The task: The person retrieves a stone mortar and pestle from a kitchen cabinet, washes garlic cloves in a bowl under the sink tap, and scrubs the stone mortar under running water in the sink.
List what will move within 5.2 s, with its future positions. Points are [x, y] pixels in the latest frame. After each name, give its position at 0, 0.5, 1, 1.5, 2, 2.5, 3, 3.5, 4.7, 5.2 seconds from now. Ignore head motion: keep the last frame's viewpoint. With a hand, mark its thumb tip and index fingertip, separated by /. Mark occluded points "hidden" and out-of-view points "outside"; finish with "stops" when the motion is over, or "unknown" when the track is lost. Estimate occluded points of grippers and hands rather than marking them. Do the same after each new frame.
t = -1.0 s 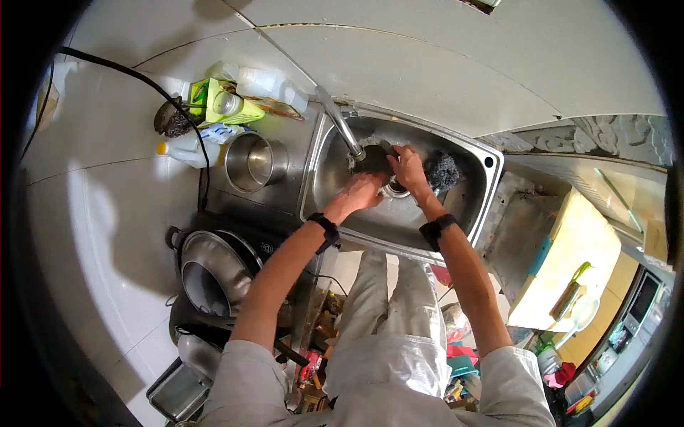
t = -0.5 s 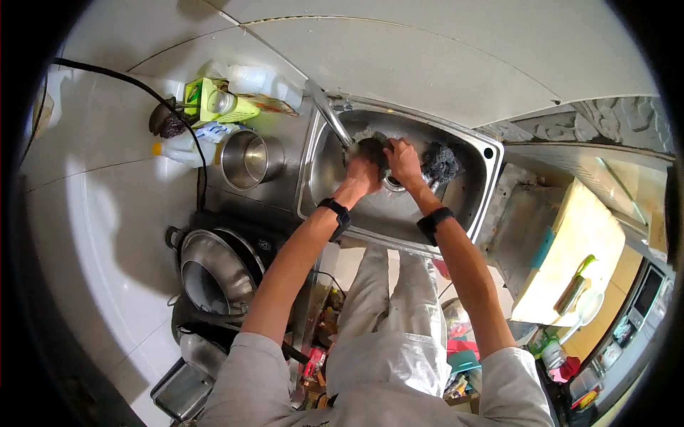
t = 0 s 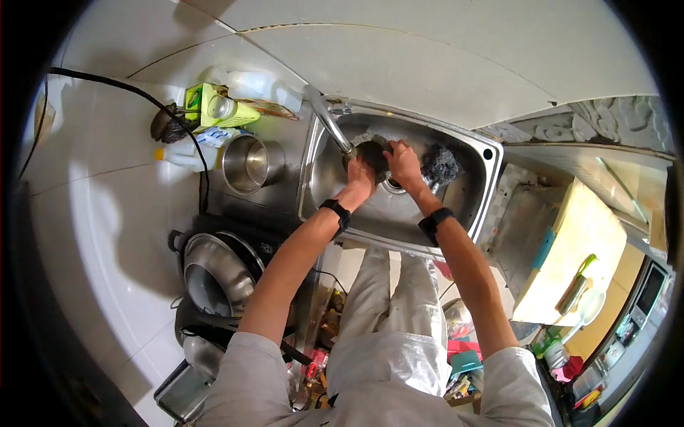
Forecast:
left hand: [372, 173]/[374, 157] [366, 188]/[366, 171] [381, 182]/[383, 162] [391, 172]/[384, 151] [368, 190]/[357, 166] [394, 182]/[383, 163] [385, 173]/[378, 162] [377, 180]/[373, 173] [337, 190]/[338, 189] [341, 188]/[342, 184]
right hand: [385, 152]/[391, 144] [385, 152]/[390, 143] [385, 151]/[391, 144] [385, 151]/[390, 145] [385, 151]/[390, 144] [385, 152]/[389, 143] [386, 150]/[389, 143] [386, 151]/[389, 145] [363, 181]/[360, 172] [361, 183]/[375, 177]

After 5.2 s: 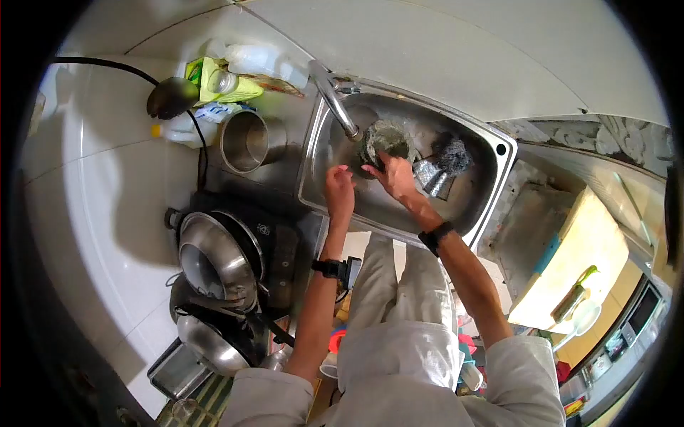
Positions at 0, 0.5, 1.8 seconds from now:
grey stone mortar: [387, 146] [391, 169] [390, 154]
left hand: [344, 171]/[346, 167] [344, 185]/[346, 177] [378, 192]/[374, 173]
right hand: [366, 167]/[381, 163] [407, 162]/[410, 178] [362, 167]/[373, 168]

